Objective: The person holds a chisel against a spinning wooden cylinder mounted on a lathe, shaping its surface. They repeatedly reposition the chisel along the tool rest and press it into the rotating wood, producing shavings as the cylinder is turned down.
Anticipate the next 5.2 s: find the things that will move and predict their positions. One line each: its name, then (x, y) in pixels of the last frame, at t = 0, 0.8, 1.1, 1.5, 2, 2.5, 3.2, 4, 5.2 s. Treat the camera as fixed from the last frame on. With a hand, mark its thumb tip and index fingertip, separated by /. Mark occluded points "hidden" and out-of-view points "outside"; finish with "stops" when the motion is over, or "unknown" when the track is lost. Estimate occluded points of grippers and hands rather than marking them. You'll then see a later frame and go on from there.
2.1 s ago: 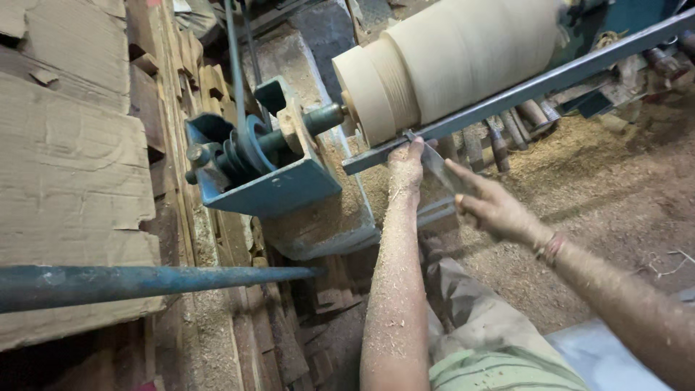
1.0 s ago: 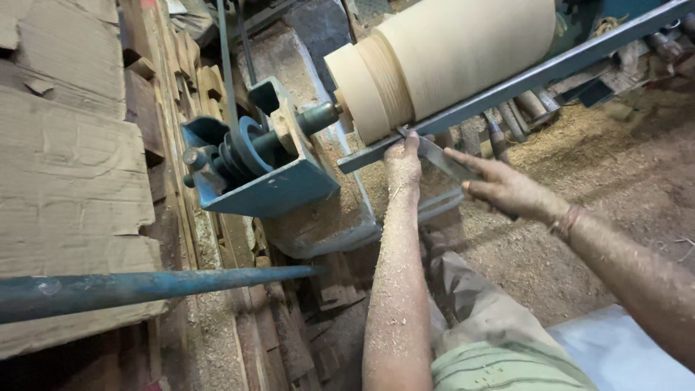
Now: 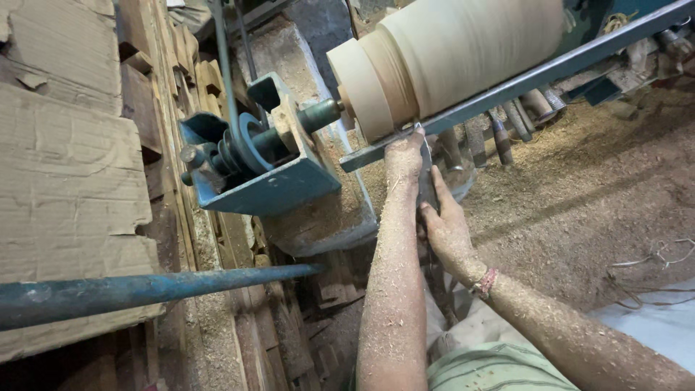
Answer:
flat steel turning chisel: (428, 189) (443, 180) (450, 173) (451, 167) (419, 189) (440, 182) (454, 175) (453, 162) (449, 165)
left hand: (421, 130)/(429, 134) (415, 134)/(424, 141) (411, 134)/(423, 137) (409, 134)/(422, 136) (406, 136)/(415, 140) (406, 137)/(416, 137) (416, 142)/(426, 144) (406, 136)/(417, 139) (405, 135)/(422, 140)
right hand: (423, 207)/(435, 166) (447, 203)/(445, 157) (459, 193)/(446, 150) (465, 185)/(448, 144) (421, 212)/(433, 169) (446, 200)/(447, 156) (476, 199)/(460, 167) (467, 178)/(449, 146) (463, 182)/(446, 148)

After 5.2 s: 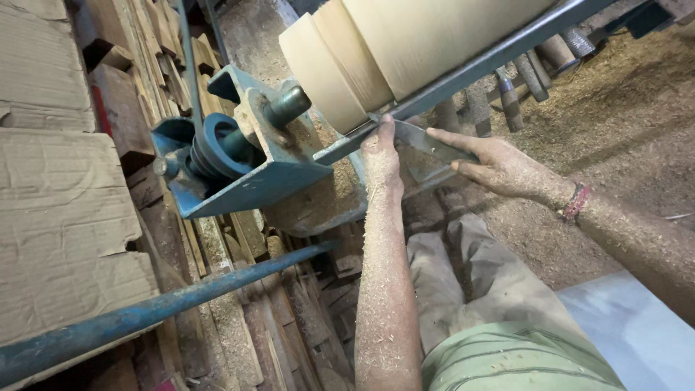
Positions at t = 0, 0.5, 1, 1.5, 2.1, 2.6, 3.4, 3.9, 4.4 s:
flat steel turning chisel: (438, 149) (433, 151) (433, 153) (434, 151) (434, 153) (433, 155) (429, 157) (418, 176) (399, 182)
right hand: (451, 170)/(431, 131) (453, 175)/(429, 132) (451, 178)/(430, 136) (449, 174)/(429, 131) (446, 178)/(428, 133) (444, 180)/(426, 136) (442, 182)/(426, 137) (423, 199)/(419, 152) (395, 206)/(404, 161)

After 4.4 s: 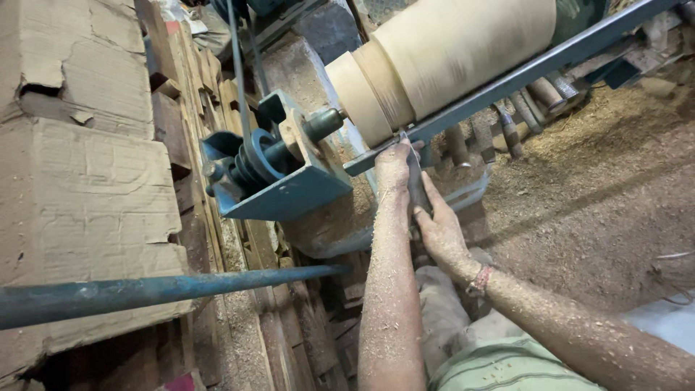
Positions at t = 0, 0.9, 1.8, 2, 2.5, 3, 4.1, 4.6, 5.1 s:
flat steel turning chisel: (417, 192) (459, 200) (441, 183) (444, 180) (437, 187) (439, 186) (450, 174) (452, 171) (437, 184)
left hand: (407, 140)/(417, 147) (435, 195)/(438, 201) (410, 137)/(425, 140) (409, 138)/(425, 139) (413, 138)/(424, 138) (413, 137)/(428, 141) (412, 136)/(423, 137) stops
right hand: (416, 208)/(424, 168) (473, 230)/(471, 194) (446, 207)/(442, 168) (451, 203)/(443, 164) (439, 211)/(441, 174) (443, 209)/(442, 170) (459, 197)/(449, 160) (464, 188)/(450, 155) (444, 207)/(441, 168)

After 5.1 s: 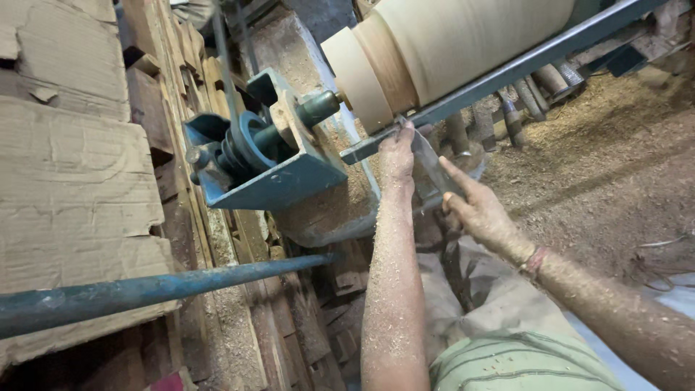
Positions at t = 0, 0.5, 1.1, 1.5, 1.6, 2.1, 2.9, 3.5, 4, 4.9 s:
flat steel turning chisel: (438, 174) (440, 171) (432, 179) (424, 182) (428, 181) (446, 166) (434, 178) (426, 181) (440, 176) (441, 175)
left hand: (409, 124)/(420, 124) (406, 125)/(419, 126) (415, 124)/(428, 130) (415, 122)/(427, 126) (415, 121)/(428, 127) (416, 121)/(431, 123) (416, 121)/(429, 127) (417, 117)/(425, 122) (422, 122)/(437, 127) (426, 119)/(439, 122)
right hand: (445, 199)/(443, 158) (455, 194)/(446, 153) (438, 202)/(441, 162) (423, 204)/(434, 163) (425, 202)/(435, 160) (460, 195)/(453, 150) (438, 204)/(442, 163) (424, 201)/(435, 162) (440, 202)/(446, 161) (441, 200)/(448, 158)

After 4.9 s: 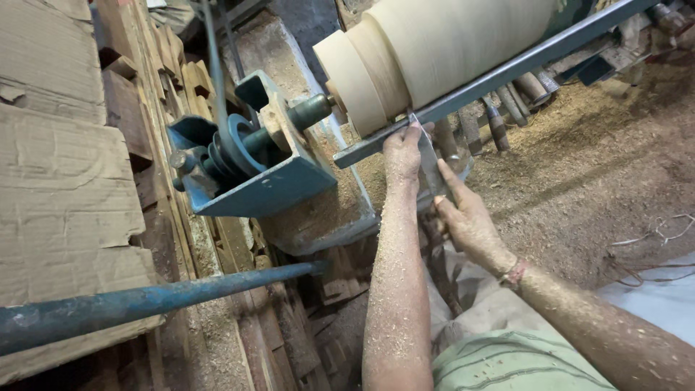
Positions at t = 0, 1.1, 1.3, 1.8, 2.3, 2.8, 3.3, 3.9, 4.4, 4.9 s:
flat steel turning chisel: (433, 178) (424, 182) (422, 182) (421, 180) (423, 189) (410, 192) stops
left hand: (416, 123)/(429, 126) (415, 124)/(427, 130) (415, 123)/(427, 128) (417, 119)/(427, 125) (420, 132)/(433, 135) (418, 131)/(429, 140) stops
right hand: (436, 202)/(440, 161) (422, 205)/(431, 166) (417, 207)/(429, 166) (415, 203)/(427, 164) (414, 212)/(428, 171) (399, 212)/(419, 170) (389, 207)/(409, 165) (392, 203)/(415, 164) (394, 203)/(416, 164) (399, 206)/(417, 167)

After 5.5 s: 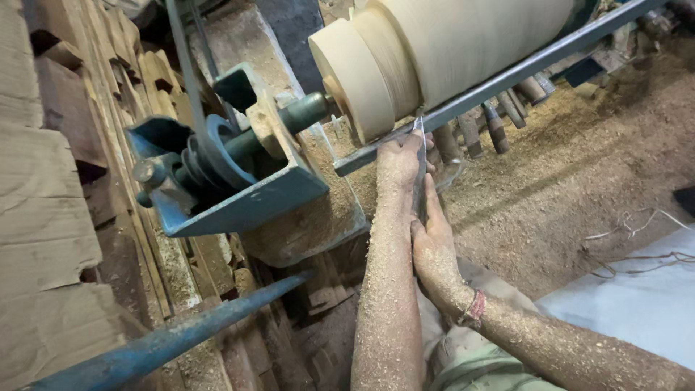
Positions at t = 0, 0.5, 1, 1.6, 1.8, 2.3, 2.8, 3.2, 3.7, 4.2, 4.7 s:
flat steel turning chisel: (419, 195) (420, 194) (421, 192) (436, 189) (441, 188) (452, 183) (459, 176) (470, 163) (443, 184) (436, 185) (454, 175)
right hand: (411, 217)/(429, 172) (412, 217)/(431, 174) (414, 217)/(432, 172) (438, 215)/(446, 170) (446, 216)/(454, 172) (460, 210)/(461, 166) (472, 202)/(464, 159) (489, 187)/(472, 148) (452, 214)/(454, 171) (442, 216)/(450, 170) (471, 202)/(466, 160)

